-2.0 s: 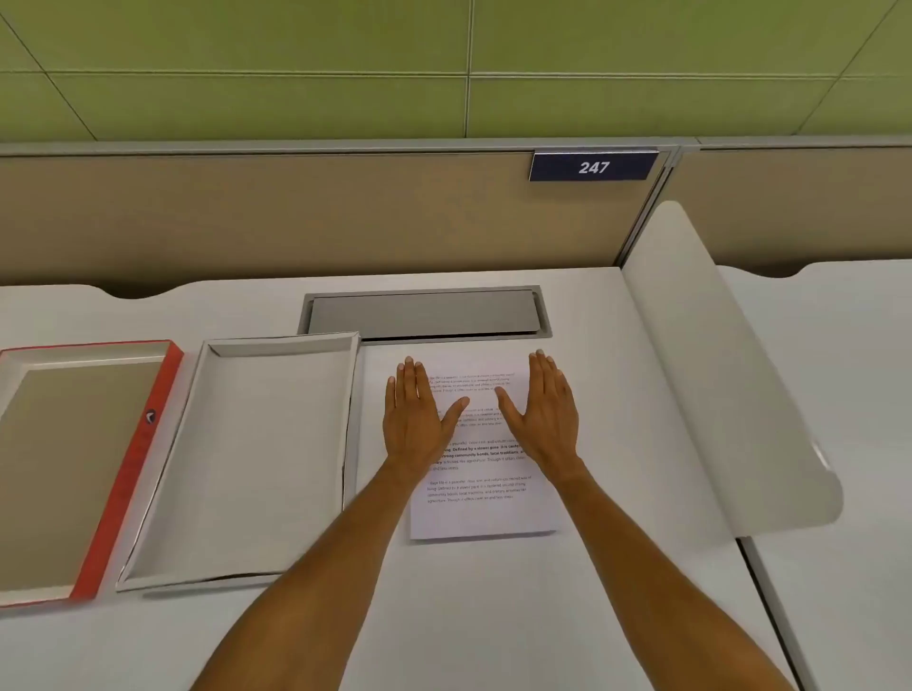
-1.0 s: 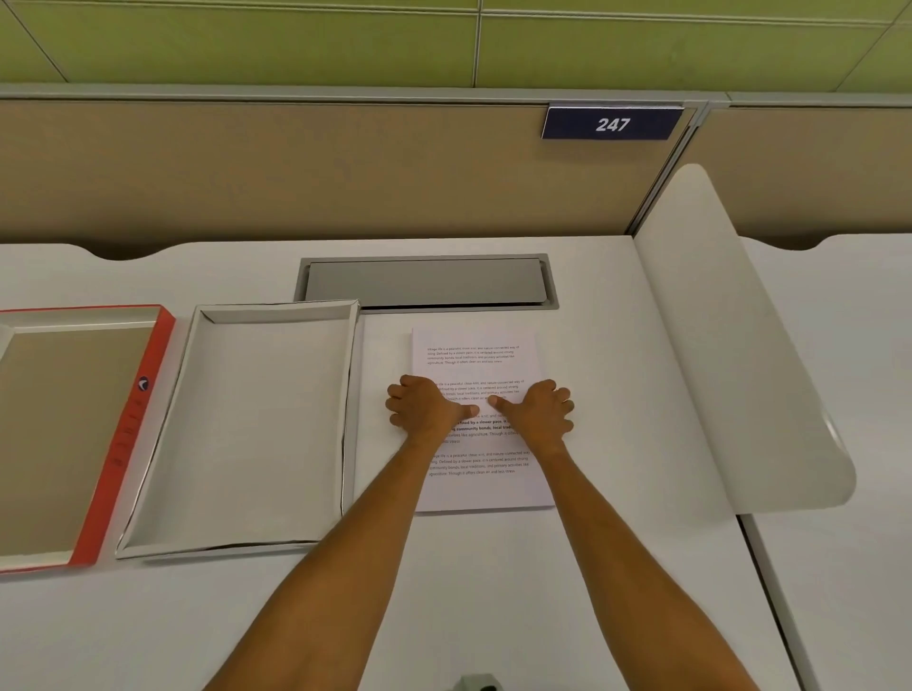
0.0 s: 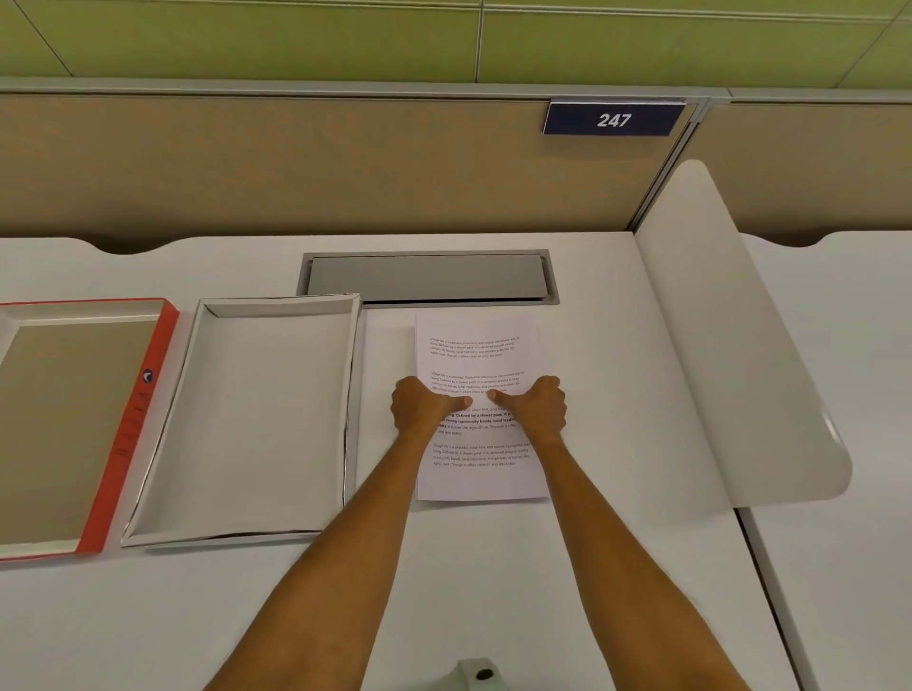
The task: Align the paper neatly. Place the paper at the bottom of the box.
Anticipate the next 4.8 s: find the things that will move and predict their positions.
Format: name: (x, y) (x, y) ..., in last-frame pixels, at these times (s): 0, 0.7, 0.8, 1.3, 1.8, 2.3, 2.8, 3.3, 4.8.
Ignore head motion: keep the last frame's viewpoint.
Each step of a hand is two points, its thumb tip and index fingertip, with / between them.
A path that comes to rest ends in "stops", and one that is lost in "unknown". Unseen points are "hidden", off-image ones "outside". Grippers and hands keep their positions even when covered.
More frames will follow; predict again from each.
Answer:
stack of printed paper: (479, 403) (486, 371) (492, 355) (498, 351) (501, 361) (497, 363) (487, 350) (458, 365) (238, 403)
left hand: (469, 397)/(434, 393) (464, 366)/(432, 361) (469, 350)/(431, 343) (470, 359)/(434, 335) (476, 373)/(424, 334) (470, 373)/(432, 339) (465, 353)/(432, 329) (438, 356)/(407, 341) (227, 388)/(204, 384)
right hand: (488, 391)/(539, 388) (516, 362)/(548, 359) (522, 348)/(555, 342) (527, 357)/(566, 342) (515, 368)/(567, 334) (509, 370)/(563, 339) (506, 348)/(554, 338) (480, 350)/(525, 344) (266, 388)/(317, 377)

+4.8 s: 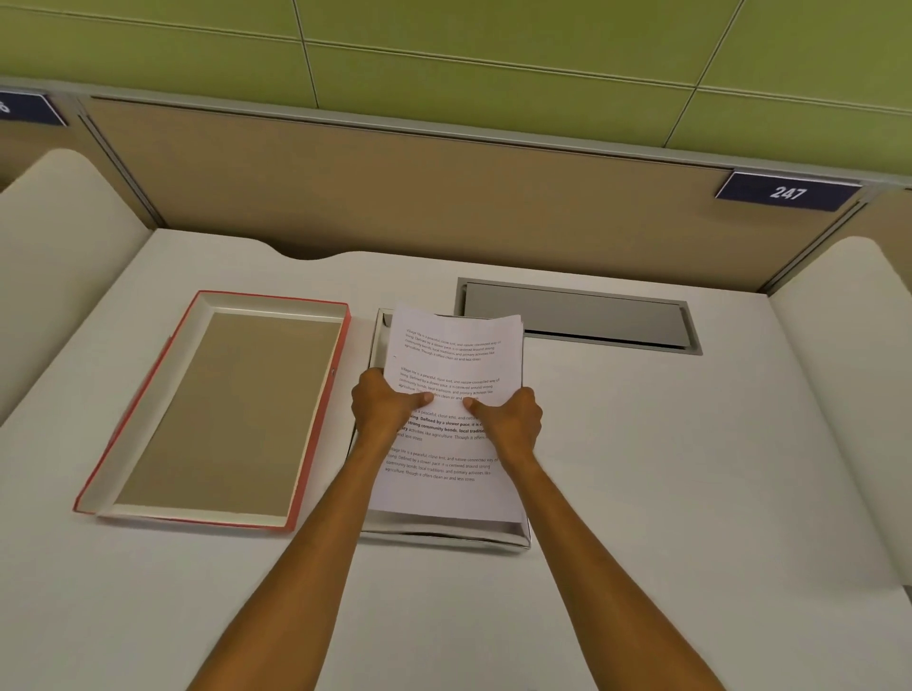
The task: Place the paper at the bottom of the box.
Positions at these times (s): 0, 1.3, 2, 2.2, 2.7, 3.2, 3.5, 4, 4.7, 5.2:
left hand: (429, 395)/(403, 387) (417, 411)/(399, 398) (416, 411)/(388, 402) (416, 412)/(385, 402) (420, 411)/(390, 402) (431, 416)/(403, 412) (447, 468)/(444, 457) (437, 455)/(438, 461) (439, 463)/(440, 467) (441, 465)/(438, 463)
right hand: (467, 400)/(505, 395) (482, 419)/(488, 413) (486, 426)/(483, 425) (487, 424)/(486, 424) (494, 414)/(499, 409) (504, 389)/(505, 384) (490, 349)/(479, 325) (481, 341)/(465, 315) (462, 342)/(450, 341) (462, 343)/(448, 338)

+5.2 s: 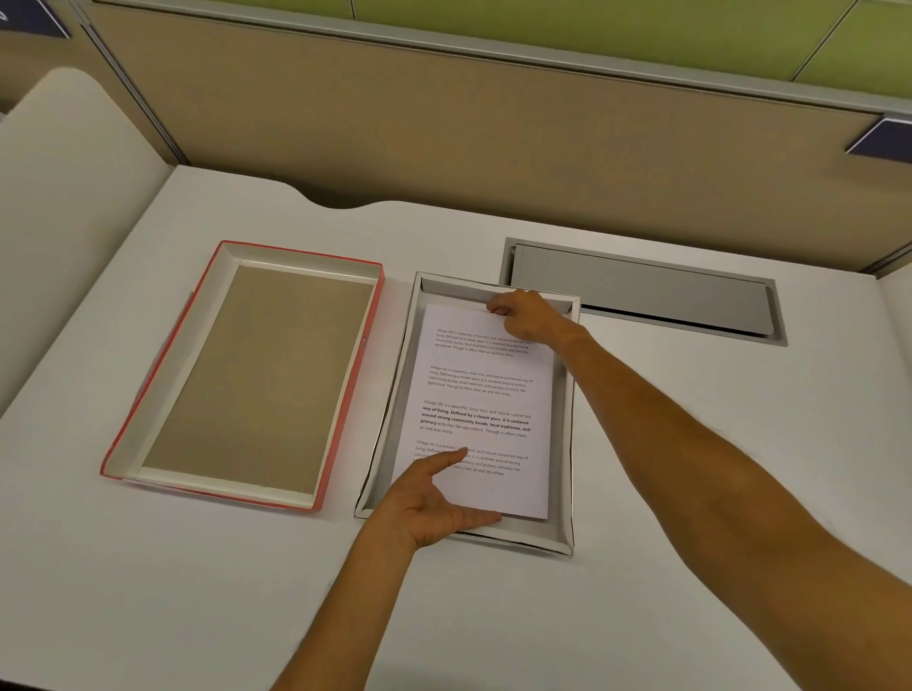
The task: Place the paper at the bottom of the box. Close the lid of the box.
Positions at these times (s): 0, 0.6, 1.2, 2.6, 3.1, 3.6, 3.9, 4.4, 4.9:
orange-edged box lid: (262, 370) (262, 370) (262, 370) (257, 340) (273, 335) (323, 342) (430, 368) (479, 397) (479, 401)
left hand: (481, 462)/(477, 455) (468, 456)/(480, 474) (234, 372)/(214, 348) (142, 355)/(113, 321) (122, 324)/(161, 327) (260, 374)/(302, 380) (329, 357)/(340, 331) (388, 386)/(383, 350) (392, 389)/(384, 353)
right hand: (509, 318)/(492, 310) (515, 326)/(497, 303) (373, 386)/(385, 361) unknown

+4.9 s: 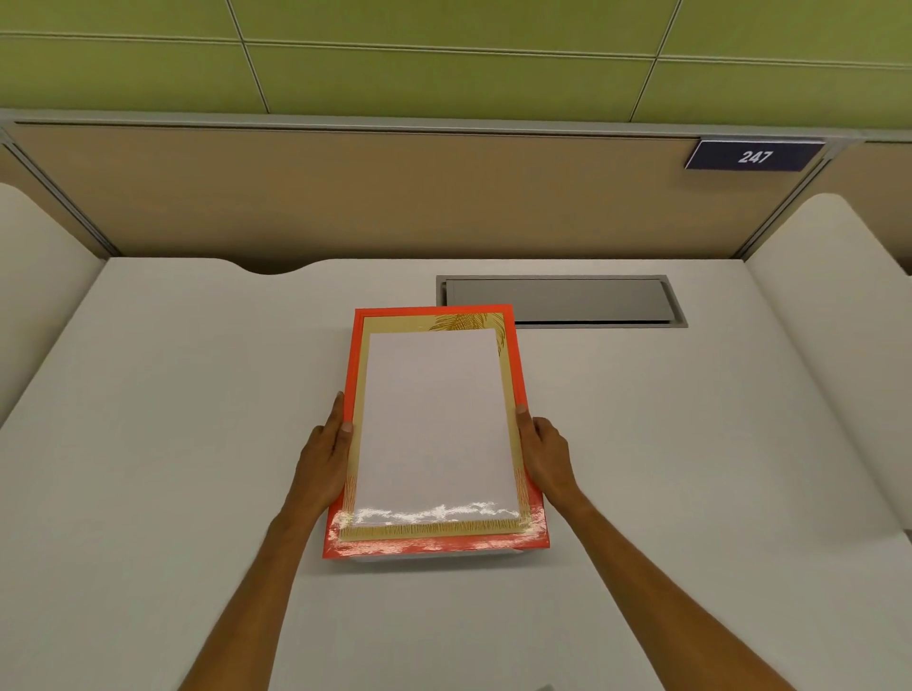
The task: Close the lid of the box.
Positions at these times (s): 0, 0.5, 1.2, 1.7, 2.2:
left hand: (350, 425)/(338, 394) (367, 407)/(335, 378) (409, 405)/(384, 373) stops
right hand: (522, 412)/(519, 441) (484, 399)/(515, 363) (466, 409)/(492, 370) stops

